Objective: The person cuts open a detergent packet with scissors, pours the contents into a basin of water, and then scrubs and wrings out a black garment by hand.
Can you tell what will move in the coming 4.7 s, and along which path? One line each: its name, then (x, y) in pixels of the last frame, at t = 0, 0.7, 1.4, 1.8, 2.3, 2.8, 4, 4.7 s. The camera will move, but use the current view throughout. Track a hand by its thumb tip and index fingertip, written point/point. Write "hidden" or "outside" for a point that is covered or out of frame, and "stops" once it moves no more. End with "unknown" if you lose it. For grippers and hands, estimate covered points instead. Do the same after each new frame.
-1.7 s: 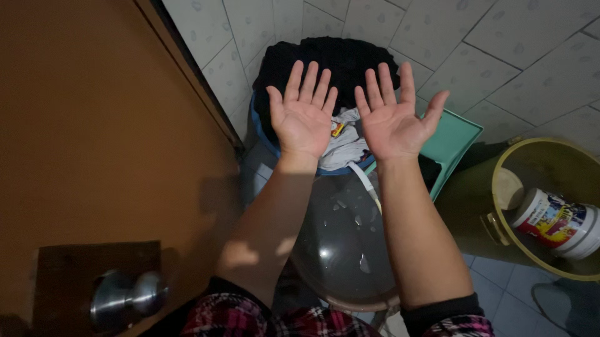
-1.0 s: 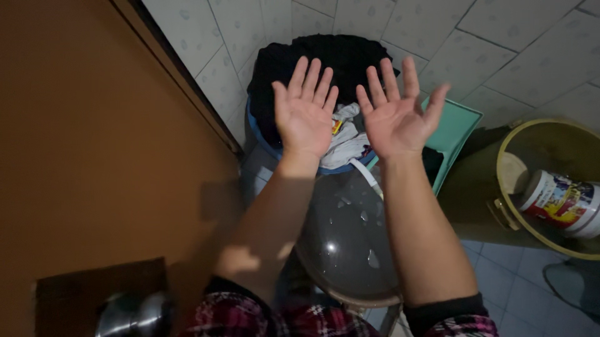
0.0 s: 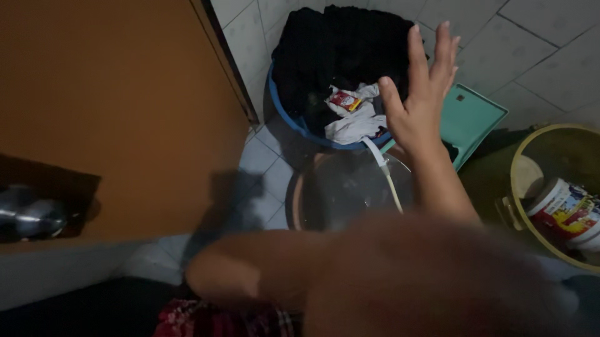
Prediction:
left hand: (430, 153)/(447, 99) (351, 278)/(416, 256) (340, 191)/(352, 167) (301, 197)/(309, 187) (287, 195)/(293, 186) (291, 199)/(297, 190) (291, 195)/(297, 187) (324, 210)/(332, 199)
right hand: (381, 81)/(413, 37) (374, 97)/(414, 61) (313, 237)/(321, 228) (308, 223)/(324, 212) (300, 226)/(313, 218) (317, 231)/(329, 225) (330, 227)/(338, 220) (353, 240)/(352, 234)

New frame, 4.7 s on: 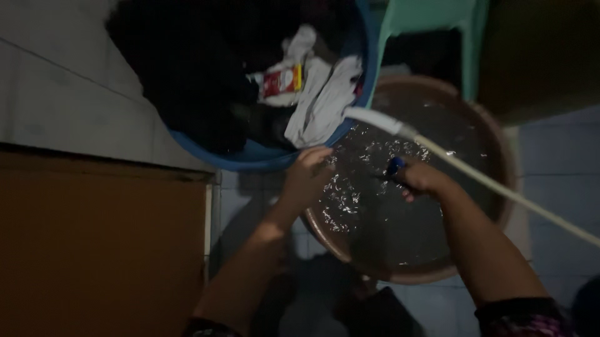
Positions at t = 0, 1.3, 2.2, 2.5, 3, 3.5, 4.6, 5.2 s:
blue-handled scissors: (394, 171) (423, 44) (411, 35) (419, 21) (329, 27) (338, 62) (340, 82) (341, 83)
red and yellow detergent packet: (281, 81) (281, 81) (281, 81) (281, 81) (281, 81) (296, 90) (273, 48) (278, 61)
left hand: (332, 169)/(331, 150) (378, 42)/(388, 41) (396, 25)/(404, 33) (367, 31)/(369, 42) (329, 12)/(339, 16) (294, 102)/(298, 83) (281, 47)/(283, 53) (289, 57)/(293, 57)
right hand: (396, 171)/(390, 165) (418, 39)/(420, 41) (402, 35)/(401, 34) (412, 22)/(422, 22) (337, 58)/(340, 34) (327, 75)/(341, 64) (338, 107)/(347, 71) (338, 109)/(345, 73)

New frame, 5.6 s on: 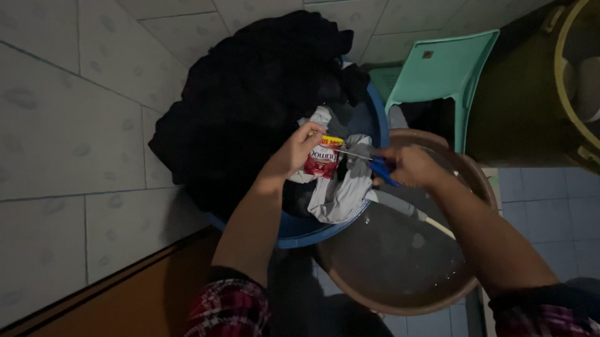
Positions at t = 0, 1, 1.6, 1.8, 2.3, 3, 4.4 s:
blue-handled scissors: (373, 163) (385, 161) (383, 155) (381, 156) (383, 155) (381, 162) (371, 153)
red and yellow detergent packet: (323, 157) (329, 144) (351, 126) (354, 126) (348, 137) (349, 137) (348, 154)
left hand: (322, 134)/(326, 137) (322, 141)/(325, 144) (354, 143)/(342, 122) (355, 144)/(345, 125) (340, 155)/(336, 140) (345, 133)/(342, 134) (344, 155)/(340, 148)
right hand: (374, 187)/(375, 155) (387, 182)/(394, 161) (389, 153)/(397, 146) (388, 151)/(392, 145) (378, 162)/(398, 158) (371, 165)/(396, 160) (367, 165)/(382, 154)

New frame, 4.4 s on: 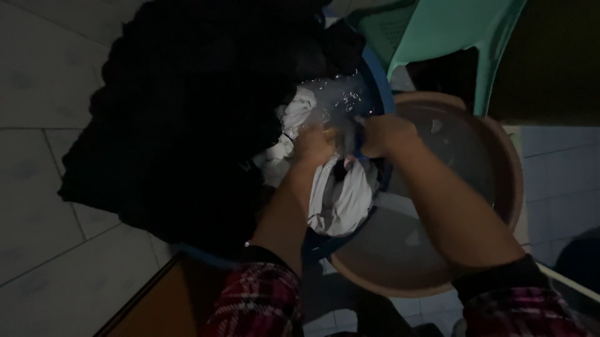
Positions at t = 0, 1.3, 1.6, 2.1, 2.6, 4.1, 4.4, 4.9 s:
blue-handled scissors: (359, 140) (361, 143) (358, 146) (379, 156) (454, 182) hidden hidden hidden
red and yellow detergent packet: (332, 137) (330, 130) (329, 131) (321, 131) (315, 132) stops
left hand: (327, 135)/(321, 125) (329, 120)/(324, 124) (330, 132)/(320, 123) (317, 134)/(320, 126) (419, 120)/(412, 88) outside (524, 230)/(544, 221) (288, 176)/(287, 160)
right hand: (355, 158)/(373, 139) (349, 161)/(378, 151) (356, 159)/(377, 148) (379, 171)/(388, 160) (445, 201)/(454, 194) outside (521, 256)/(524, 247) (324, 204)/(322, 188)

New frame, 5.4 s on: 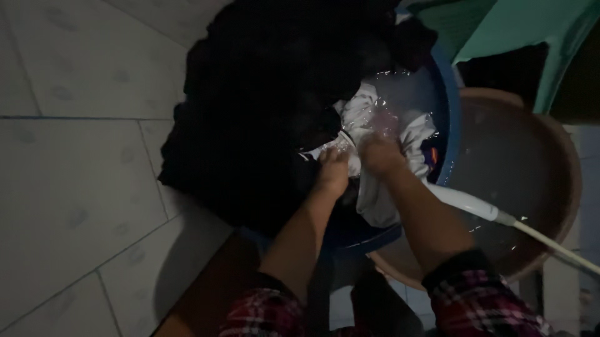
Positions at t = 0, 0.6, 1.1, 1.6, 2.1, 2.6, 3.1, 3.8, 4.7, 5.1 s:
black garment: hidden hidden hidden hidden hidden hidden hidden (321, 108) (396, 163) (455, 165)
left hand: (342, 165)/(351, 148) (344, 170)/(345, 166) (284, 76)/(285, 42) (269, 123)/(269, 115) (261, 128)/(217, 85) (242, 134)/(215, 108) (280, 128)/(275, 98) (273, 118)/(267, 122) (253, 112)/(252, 111) (275, 120)/(273, 108)
right hand: (363, 149)/(365, 136) (361, 123)/(357, 117) (359, 102)/(355, 82) (344, 43)/outside (271, 111)/(273, 45) (280, 107)/(267, 62) (353, 93)/(363, 67) (319, 118)/(326, 100) (457, 203)/(449, 212) (524, 208)/(526, 173)

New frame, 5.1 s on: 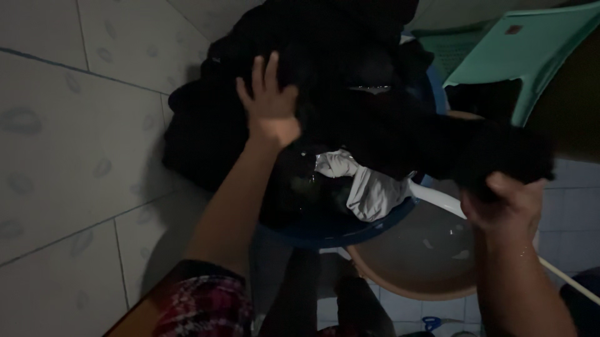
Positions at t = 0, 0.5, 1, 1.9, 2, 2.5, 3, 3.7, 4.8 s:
black garment: (441, 140) (452, 87) (462, 93) (377, 131) (372, 129) (362, 138) (362, 139) (374, 128) (366, 131)
white shower head with hose: (436, 198) (436, 198) (436, 198) (436, 198) (436, 198) (436, 198) (436, 198) (436, 198) (427, 180)
left hand: (291, 103)/(291, 92) (359, 81)/(360, 57) (407, 69)/(390, 34) (354, 127)/(366, 104) (354, 126)/(365, 107) (344, 133)/(353, 114) (350, 146)/(358, 113) (368, 147)/(379, 118) (369, 189)/(383, 165)
right hand: (493, 172)/(495, 146) (570, 111)/(592, 75) outside (395, 136)/(407, 95) (382, 140)/(396, 101) (374, 150)/(379, 112) (370, 153)/(379, 116) (397, 160)/(395, 138) (430, 198)/(428, 181)

